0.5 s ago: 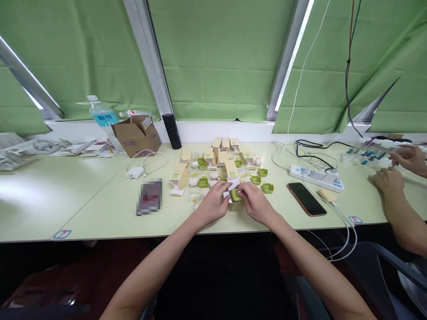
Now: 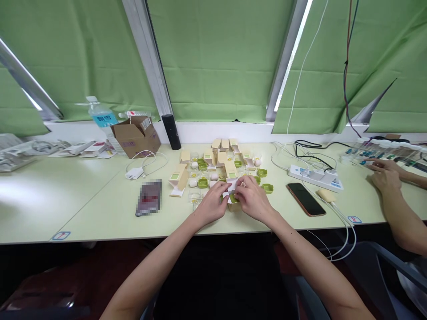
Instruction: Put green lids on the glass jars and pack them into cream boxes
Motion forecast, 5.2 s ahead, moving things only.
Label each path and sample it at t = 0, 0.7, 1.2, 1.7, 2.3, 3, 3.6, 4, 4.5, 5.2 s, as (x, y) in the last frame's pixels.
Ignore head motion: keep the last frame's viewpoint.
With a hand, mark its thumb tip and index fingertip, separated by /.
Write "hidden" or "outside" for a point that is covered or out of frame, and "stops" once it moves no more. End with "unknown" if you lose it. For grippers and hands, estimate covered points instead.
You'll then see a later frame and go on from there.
cream box: (234, 204) (236, 203) (237, 202) (237, 202) (237, 200) (237, 200) (238, 202) (242, 199) (219, 155) (198, 146)
left hand: (228, 196)/(235, 186) (228, 193)/(232, 189) (230, 194)/(228, 183) (230, 197)/(231, 192) (229, 198)/(232, 200) (226, 203)/(232, 206) (226, 203)/(234, 191) (229, 205)/(233, 187) (216, 155)/(211, 151) (200, 149)/(195, 144)
right hand: (238, 193)/(236, 199) (244, 189)/(245, 183) (241, 193)/(241, 180) (245, 194)/(243, 190) (246, 197)/(243, 200) (247, 204)/(243, 205) (232, 212)/(242, 198) (239, 205)/(245, 192) (233, 169)/(236, 156) (237, 177)/(234, 171)

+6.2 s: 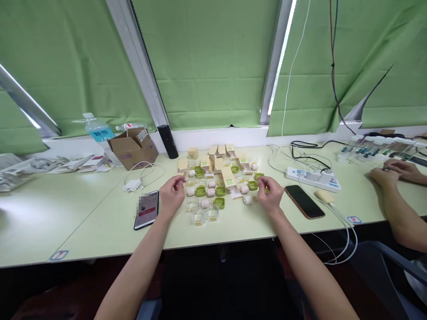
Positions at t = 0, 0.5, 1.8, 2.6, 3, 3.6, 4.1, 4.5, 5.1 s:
cream box: (228, 177) (228, 177) (227, 171) (229, 170) (217, 163) (203, 166) (207, 167) (212, 173) (214, 169)
left hand: (180, 180)/(185, 179) (189, 184)/(193, 184) (203, 178)/(210, 177) (201, 177)/(207, 177) (206, 173)/(206, 166) (204, 171)/(202, 163) (205, 173)/(201, 166) (202, 177)/(205, 167) (211, 181)/(211, 175)
right hand: (261, 181)/(257, 181) (228, 186)/(227, 178) (224, 182)/(225, 182) (229, 176)/(227, 178) (218, 174)/(214, 166) (209, 190)/(205, 175) (211, 190)/(207, 176) (216, 183)/(216, 169) (217, 183)/(216, 170)

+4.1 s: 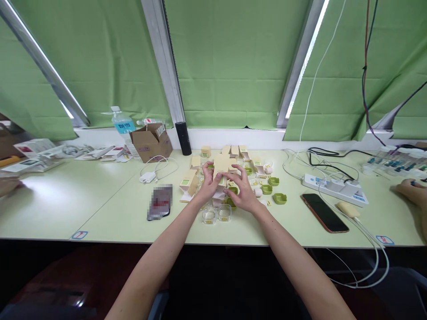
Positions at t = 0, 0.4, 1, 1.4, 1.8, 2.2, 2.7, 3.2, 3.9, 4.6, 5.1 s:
cream box: (222, 165) (227, 172) (229, 169) (230, 169) (230, 169) (228, 168) (228, 169) (228, 169) (228, 170) (246, 169) (243, 177)
left hand: (220, 172)/(215, 164) (217, 175)/(220, 165) (225, 181)/(225, 174) (225, 189)/(227, 170) (228, 186)/(226, 169) (224, 183)/(222, 171) (225, 183)/(221, 173) (227, 183)/(223, 173) (227, 180)/(223, 176) (225, 182)/(226, 177) (218, 175)/(217, 176)
right hand: (224, 189)/(221, 175) (231, 183)/(231, 169) (231, 183)/(231, 170) (234, 178)/(234, 168) (232, 179)/(232, 169) (231, 183)/(230, 171) (228, 186)/(230, 172) (229, 184)/(230, 170) (231, 182)/(229, 172) (244, 177)/(250, 159) (247, 183)/(247, 165)

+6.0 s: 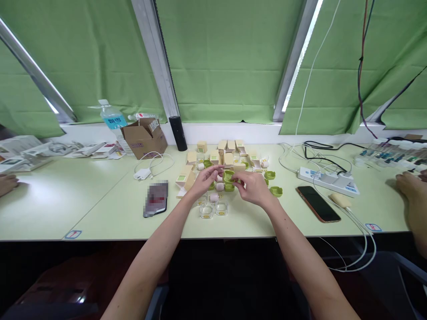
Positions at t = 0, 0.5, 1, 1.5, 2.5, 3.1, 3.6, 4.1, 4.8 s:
green lid: (228, 177) (218, 167) (214, 166) (214, 166) (219, 175) (221, 177) (222, 179) stops
left hand: (220, 171)/(224, 170) (217, 172)/(218, 161) (212, 171)/(214, 160) (212, 171)/(214, 160) (215, 163)/(218, 177) (218, 167)/(220, 181) (220, 169)/(220, 183) (221, 171)/(222, 182) (221, 173)/(222, 184)
right hand: (236, 183)/(231, 183) (229, 179)/(225, 170) (229, 196)/(222, 199) (225, 197)/(221, 201) (231, 175)/(229, 173) (229, 178)/(223, 176) (227, 178)/(223, 178) stops

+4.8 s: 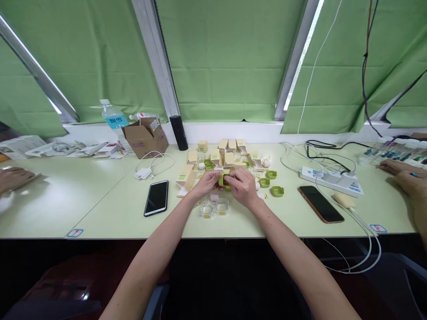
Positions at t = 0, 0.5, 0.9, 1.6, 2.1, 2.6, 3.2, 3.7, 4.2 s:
left hand: (222, 172)/(223, 183) (216, 169)/(223, 179) (216, 168)/(220, 180) (215, 168)/(226, 176) (219, 171)/(225, 169) (218, 173)/(224, 168) (221, 174)/(227, 171) (224, 175)/(229, 175) (225, 178)/(229, 175)
right hand: (229, 177)/(223, 180) (229, 182)/(223, 180) (225, 182)/(219, 179) (227, 180)/(227, 168) (227, 180)/(227, 170) (234, 175)/(229, 175) (232, 176)/(226, 173) (230, 177)/(225, 177) (229, 178)/(224, 178)

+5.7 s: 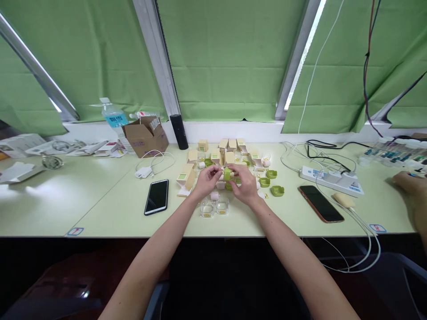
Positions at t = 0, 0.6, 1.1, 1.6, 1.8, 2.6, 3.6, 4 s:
green lid: (228, 174) (225, 174) (225, 175) (225, 174) (225, 174) (218, 166) stops
small white cylindrical cap: hidden hidden hidden hidden hidden (259, 195) (225, 166) (224, 168)
left hand: (225, 172)/(221, 173) (222, 174)/(227, 168) (221, 175)/(227, 170) (221, 174)/(226, 169) (221, 174)/(226, 170) (215, 166)/(218, 161) (217, 165)/(218, 161) (219, 166)/(220, 161)
right hand: (230, 179)/(227, 168) (228, 179)/(225, 170) (228, 179)/(222, 175) (228, 179)/(222, 176) (228, 179)/(221, 178) (259, 183)/(256, 180) (221, 167)/(224, 166) (221, 168)/(223, 168)

